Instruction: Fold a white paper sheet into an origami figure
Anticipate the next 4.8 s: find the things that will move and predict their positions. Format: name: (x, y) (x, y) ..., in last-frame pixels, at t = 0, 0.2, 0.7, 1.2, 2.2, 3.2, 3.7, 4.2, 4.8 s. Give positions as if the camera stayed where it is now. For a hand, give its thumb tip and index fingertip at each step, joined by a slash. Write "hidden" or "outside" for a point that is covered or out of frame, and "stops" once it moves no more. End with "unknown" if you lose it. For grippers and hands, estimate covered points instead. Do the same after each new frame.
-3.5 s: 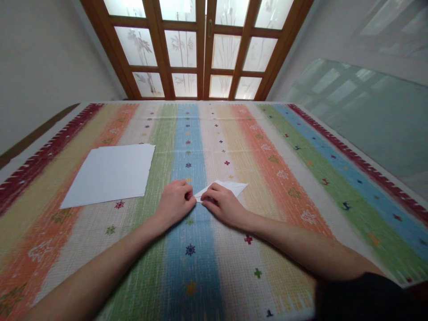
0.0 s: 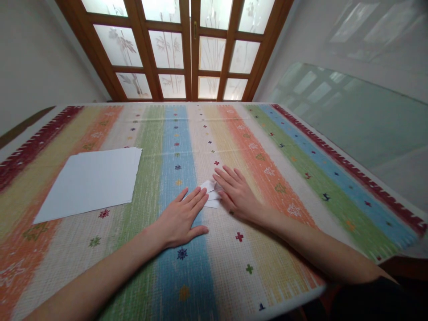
folded white origami paper: (211, 194) (210, 200) (210, 194) (209, 194) (207, 192) (199, 200) (196, 201) (196, 201) (199, 201)
left hand: (210, 232)/(209, 198) (209, 235)/(209, 198) (203, 239)/(203, 199) (202, 239)/(203, 200) (196, 189)/(198, 192) (185, 195)/(182, 200) (180, 200)/(181, 203) (171, 201)/(173, 203) (192, 239)/(193, 205)
right hand: (220, 192)/(211, 179) (211, 193)/(201, 183) (221, 203)/(213, 186) (217, 235)/(212, 193) (224, 180)/(215, 178) (202, 190)/(202, 192) (203, 198)/(200, 199) stops

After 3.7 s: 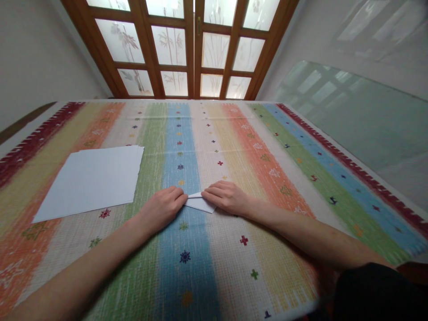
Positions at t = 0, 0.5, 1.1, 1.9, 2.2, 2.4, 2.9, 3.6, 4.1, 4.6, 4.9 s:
folded white origami paper: (199, 202) (199, 202) (203, 202) (208, 200) (201, 198) (203, 196) (200, 197) (204, 195) (214, 195) (214, 189) (205, 196)
left hand: (183, 201)/(184, 203) (174, 202)/(175, 203) (195, 241)/(197, 206) (195, 241)/(196, 206) (197, 220)/(195, 207) (188, 208)/(191, 208) (189, 200)/(184, 205) (205, 232)/(204, 200) (209, 248)/(206, 203) (206, 249)/(206, 201) (197, 250)/(196, 204)
right hand: (207, 199)/(203, 200) (206, 201)/(205, 202) (207, 200)/(204, 199) (224, 200)/(213, 192) (202, 217)/(206, 210) (207, 209)/(208, 212) (205, 199)/(208, 204) (204, 197)/(207, 201) (222, 198)/(222, 189) (208, 235)/(204, 198) (212, 235)/(207, 198)

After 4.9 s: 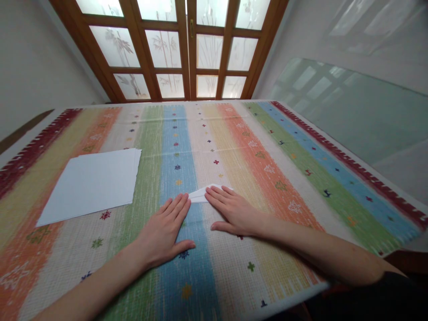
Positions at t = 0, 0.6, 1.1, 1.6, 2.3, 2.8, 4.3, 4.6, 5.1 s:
folded white origami paper: (201, 194) (217, 194) (217, 196) (202, 172) (192, 169) (196, 170) (194, 191) stops
left hand: (196, 246)/(193, 202) (203, 211)/(206, 205) (205, 206)/(202, 206) (201, 193)/(186, 194) (195, 189)/(183, 181) (195, 189)/(186, 188) (183, 189)/(185, 185) (182, 200)/(190, 195) (184, 193)/(185, 195)
right hand: (210, 231)/(204, 196) (226, 199)/(224, 186) (229, 193)/(227, 187) (210, 185)/(208, 171) (193, 180)/(196, 174) (192, 184)/(194, 175) (204, 185)/(199, 177) (209, 192)/(196, 189) (204, 190)/(201, 192)

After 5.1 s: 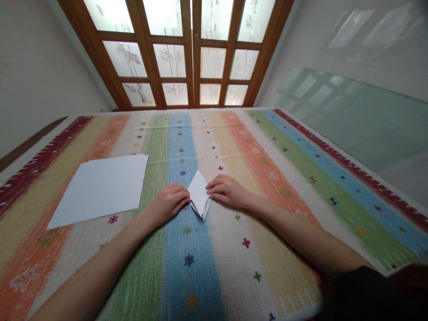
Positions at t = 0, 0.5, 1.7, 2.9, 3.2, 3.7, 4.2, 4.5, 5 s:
left hand: (190, 199)/(191, 201) (198, 211)/(189, 205) (194, 209)/(195, 209) (188, 190)/(187, 188) (188, 190)/(188, 190) (189, 192)/(184, 197) (190, 189)/(187, 188) (190, 194)/(203, 185) (195, 192)/(203, 186)
right hand: (209, 196)/(206, 198) (209, 202)/(207, 201) (210, 204)/(214, 209) (208, 189)/(214, 193) (206, 187)/(211, 192) (207, 191)/(210, 195) (207, 188)/(212, 193) (207, 188)/(212, 191) (202, 229)/(202, 198)

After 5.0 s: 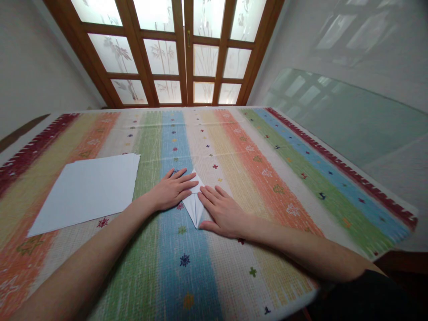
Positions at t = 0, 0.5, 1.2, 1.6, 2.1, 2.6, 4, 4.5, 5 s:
folded white origami paper: (195, 200) (195, 195) (199, 190) (193, 189) (192, 186) (195, 184) (190, 193) stops
left hand: (190, 191)/(198, 184) (190, 191)/(203, 185) (189, 206)/(193, 197) (188, 201)/(189, 190) (183, 193)/(187, 192) (181, 184)/(183, 173) (188, 181)/(183, 174) (187, 185)/(185, 170) (188, 206)/(183, 206)
right hand: (197, 229)/(197, 197) (188, 224)/(193, 212) (213, 194)/(208, 194) (195, 208)/(202, 201) (198, 194)/(203, 198) (207, 179)/(203, 184) (206, 173)/(205, 169) (210, 192)/(194, 183) (203, 197)/(200, 192)

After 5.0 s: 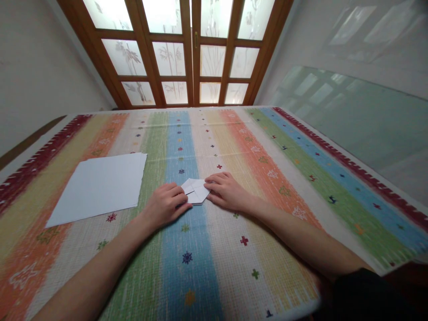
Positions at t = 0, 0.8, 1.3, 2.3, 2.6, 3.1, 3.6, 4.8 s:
left hand: (192, 205)/(186, 205) (185, 194)/(179, 201) (175, 195)/(172, 194) (181, 204)/(185, 202) (186, 197)/(182, 200) (189, 196)/(188, 196) (192, 194)/(194, 189) (189, 201)/(186, 205)
right hand: (206, 197)/(204, 191) (198, 194)/(203, 194) (198, 193)/(203, 186) (197, 197)/(192, 197) (193, 185)/(200, 189) (197, 189)/(193, 183) (198, 189)/(198, 189) (201, 202)/(204, 204)

